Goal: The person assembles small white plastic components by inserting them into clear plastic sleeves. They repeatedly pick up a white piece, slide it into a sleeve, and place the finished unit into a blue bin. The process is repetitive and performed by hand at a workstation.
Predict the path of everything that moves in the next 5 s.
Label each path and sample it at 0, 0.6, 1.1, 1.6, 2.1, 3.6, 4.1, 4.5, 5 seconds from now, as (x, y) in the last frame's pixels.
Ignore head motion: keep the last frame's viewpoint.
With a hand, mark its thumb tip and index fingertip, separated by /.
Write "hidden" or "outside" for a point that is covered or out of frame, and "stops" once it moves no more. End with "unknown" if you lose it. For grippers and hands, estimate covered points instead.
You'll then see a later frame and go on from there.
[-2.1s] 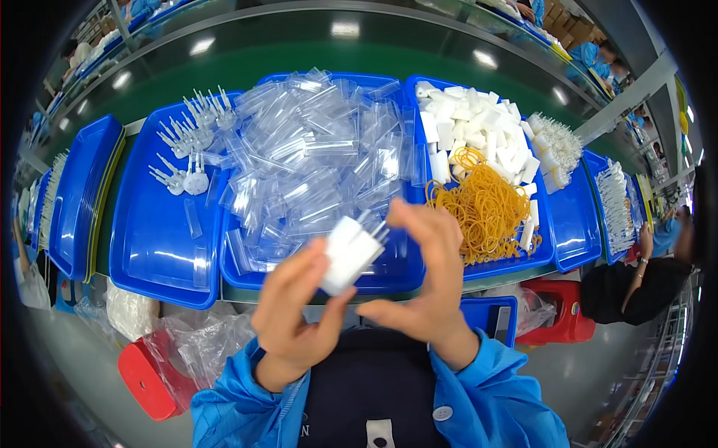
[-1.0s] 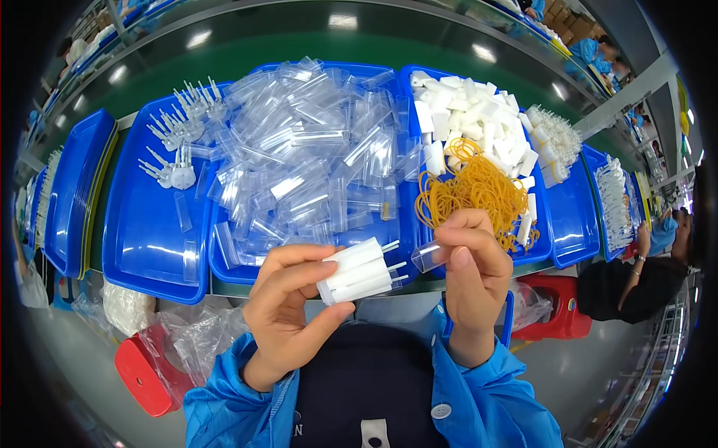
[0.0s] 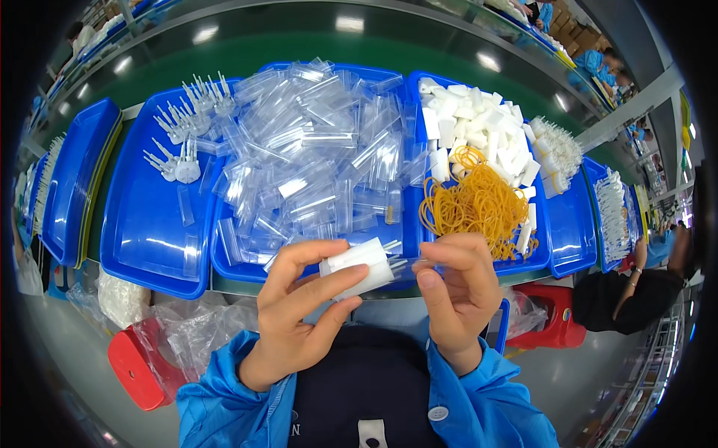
white multi-prong assembly with white blocks: (359, 268) (363, 272) (372, 271) (366, 277) (295, 249) (379, 258) stops
clear plastic sleeve: (413, 268) (415, 254) (403, 243) (375, 277) hidden hidden hidden hidden hidden
clear plastic sleeve: hidden hidden hidden hidden hidden (451, 252) (441, 257) (437, 262) (430, 264)
left hand: (355, 303)/(360, 270) (368, 308)/(362, 270) (374, 301)/(356, 260) (375, 314)/(344, 261) (291, 283)/(260, 226) (367, 286)/(360, 246) (367, 289)/(361, 249) (367, 289)/(363, 249) (368, 293)/(391, 264)
right hand: (416, 274)/(424, 250) (408, 266)/(438, 217) (358, 295)/(425, 227) (346, 308)/(396, 246) (377, 227)/(375, 199) (465, 258)/(479, 232) (450, 263)/(464, 238) (448, 267)/(458, 242) (435, 269)/(448, 249)

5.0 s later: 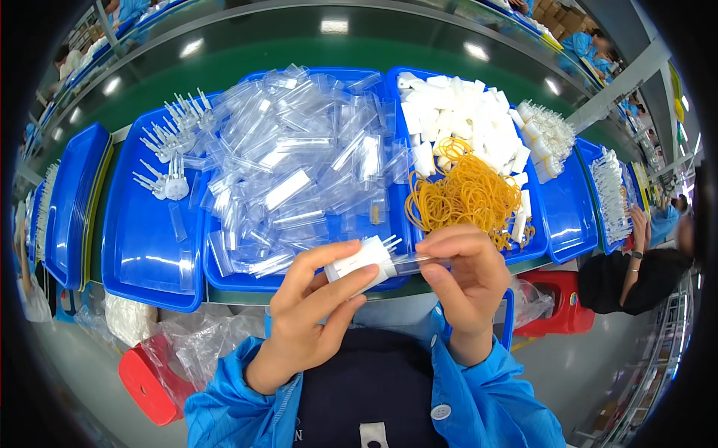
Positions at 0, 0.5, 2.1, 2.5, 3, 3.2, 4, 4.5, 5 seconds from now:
white multi-prong assembly with white blocks: (361, 263) (366, 260) (312, 258) (335, 270) (337, 269) (336, 268) (344, 275) (356, 262) (279, 251)
clear plastic sleeve: (417, 262) (399, 234) hidden hidden hidden hidden hidden hidden hidden
clear plastic sleeve: hidden hidden (412, 229) (406, 256) (405, 263) (400, 264) (394, 261) (382, 241) hidden
left hand: (358, 295)/(376, 265) (366, 288)/(351, 252) (315, 287)/(288, 244) (332, 300)/(318, 258) (333, 298)/(322, 254) (333, 295)/(321, 251) (341, 298)/(342, 273) (357, 288)/(324, 248) (289, 279)/(252, 233)
right hand: (423, 267)/(434, 245) (352, 294)/(417, 206) (422, 253)/(420, 223) (421, 257)/(420, 236) (416, 263)/(417, 244) (411, 267)/(411, 245) (400, 266)/(397, 242) (336, 294)/(394, 221) (382, 253)/(368, 236)

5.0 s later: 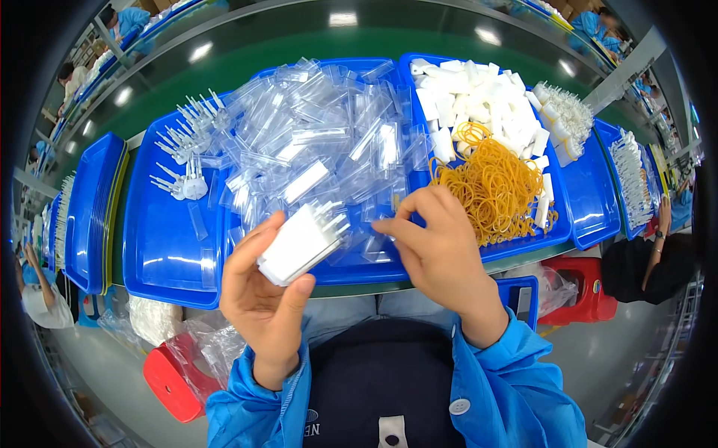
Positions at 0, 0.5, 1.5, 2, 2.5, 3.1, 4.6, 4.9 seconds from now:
white multi-prong assembly with white blocks: (300, 244) (311, 243) (354, 263) (359, 256) (368, 263) (392, 252) (385, 225) (399, 225)
clear plastic sleeve: hidden (416, 225) (422, 247) (416, 247) (416, 247) (404, 236) hidden hidden
left hand: (310, 272)/(271, 228) (312, 271)/(294, 229) (350, 291)/(339, 249) (362, 286)/(361, 253) (366, 292)/(369, 262) (396, 280)/(359, 242) (381, 258)/(347, 200) (391, 253)/(356, 193)
right hand: (404, 243)/(389, 226) (418, 240)/(415, 215) (426, 252)/(421, 224) (423, 251)/(420, 226) (415, 259)/(420, 211) (384, 280)/(423, 221) (518, 208)/(527, 192) (544, 180)/(544, 171)

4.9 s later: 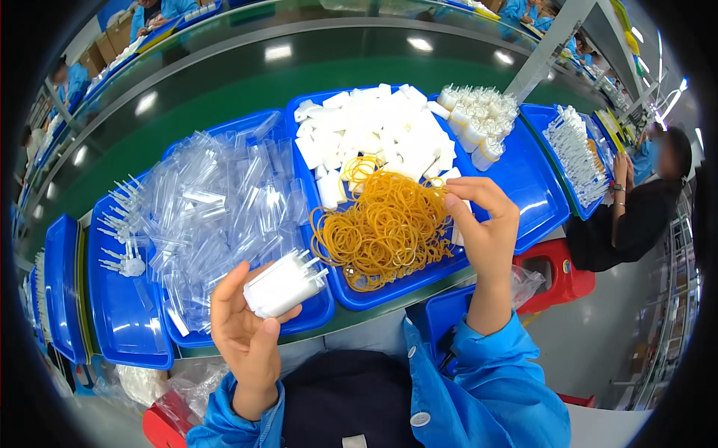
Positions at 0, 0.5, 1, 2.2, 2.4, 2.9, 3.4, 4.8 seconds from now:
white multi-prong assembly with white blocks: (283, 284) (296, 304) (295, 307) (303, 356) (310, 339) (419, 256) (504, 151) hidden
yellow rubber band: (438, 192) (435, 174) (436, 202) (333, 337) (321, 334) (423, 254) hidden hidden
left hand: (274, 314)/(243, 261) (286, 324)/(274, 277) (289, 324)/(286, 282) (316, 377)/(306, 357) (324, 359)/(317, 345) (348, 360)/(318, 326) (230, 320)/(213, 304) (153, 298)/(134, 276)
right hand: (452, 197)/(450, 187) (456, 177)/(453, 168) (472, 207)/(473, 209) (347, 388)/(322, 304) (320, 359)/(329, 290) (408, 274)/(447, 226) (507, 168)/(516, 142) (475, 153)/(478, 145)

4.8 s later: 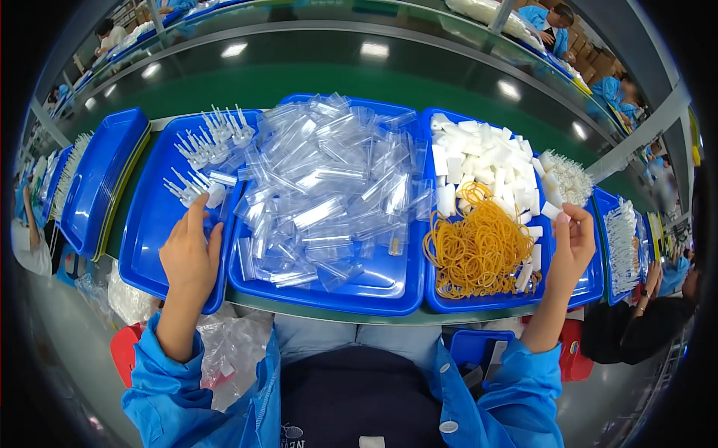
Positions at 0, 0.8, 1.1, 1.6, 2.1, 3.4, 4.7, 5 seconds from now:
white round base with prongs: (211, 193) (207, 191) (180, 181) (349, 277) (384, 292) (391, 299) (396, 304) (400, 309)
white plastic block: (551, 211) (510, 256) (497, 263) (452, 275) (460, 289) (444, 298) (421, 298) (419, 312)
left hand: (214, 227)/(205, 197) (213, 203)/(201, 193) (179, 187)/(165, 185) (330, 308)/(333, 263) (356, 318)/(366, 273) (373, 327)/(384, 278) (386, 324)/(396, 286) (392, 330)/(403, 292)
right hand: (561, 214)/(564, 209) (514, 267)/(517, 249) (505, 271)/(511, 259) (464, 287)/(473, 277) (474, 293)/(478, 289) (457, 300)/(458, 285) (427, 310)/(435, 289) (417, 321)/(423, 300)

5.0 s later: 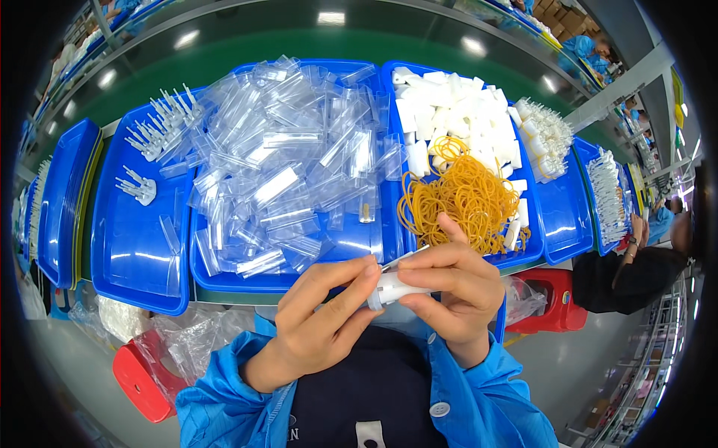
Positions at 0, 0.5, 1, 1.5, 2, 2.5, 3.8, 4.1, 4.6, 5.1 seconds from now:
white round base with prongs: (378, 288) (376, 291) (352, 282) (351, 263) (368, 265) (357, 266) (366, 272) (371, 272) (376, 288) (379, 299)
white plastic block: (402, 287) (392, 294) (372, 281) (366, 269) (384, 269) (377, 270) (381, 278) (394, 281) (401, 293) (406, 307)
white plastic block: hidden hidden hidden (514, 206) (544, 194) (432, 241) (417, 258) (404, 257) (395, 272) (409, 295)
left hand: (375, 309)/(380, 267) (370, 307)/(379, 270) (342, 310)/(333, 267) (351, 294)/(335, 239) (355, 293)/(351, 252) (353, 292)/(341, 244) (355, 295)/(350, 246) (368, 297)/(360, 246) (364, 303)/(367, 266) (362, 309)/(367, 272)
right hand: (401, 298)/(404, 274) (394, 298)/(390, 286) (457, 172)/(452, 147) (515, 214)/(520, 203) (544, 200)/(546, 188) (452, 241)/(454, 230) (437, 264)/(436, 254) (425, 266)/(421, 253) (412, 278)/(409, 262) (398, 307)/(403, 291)

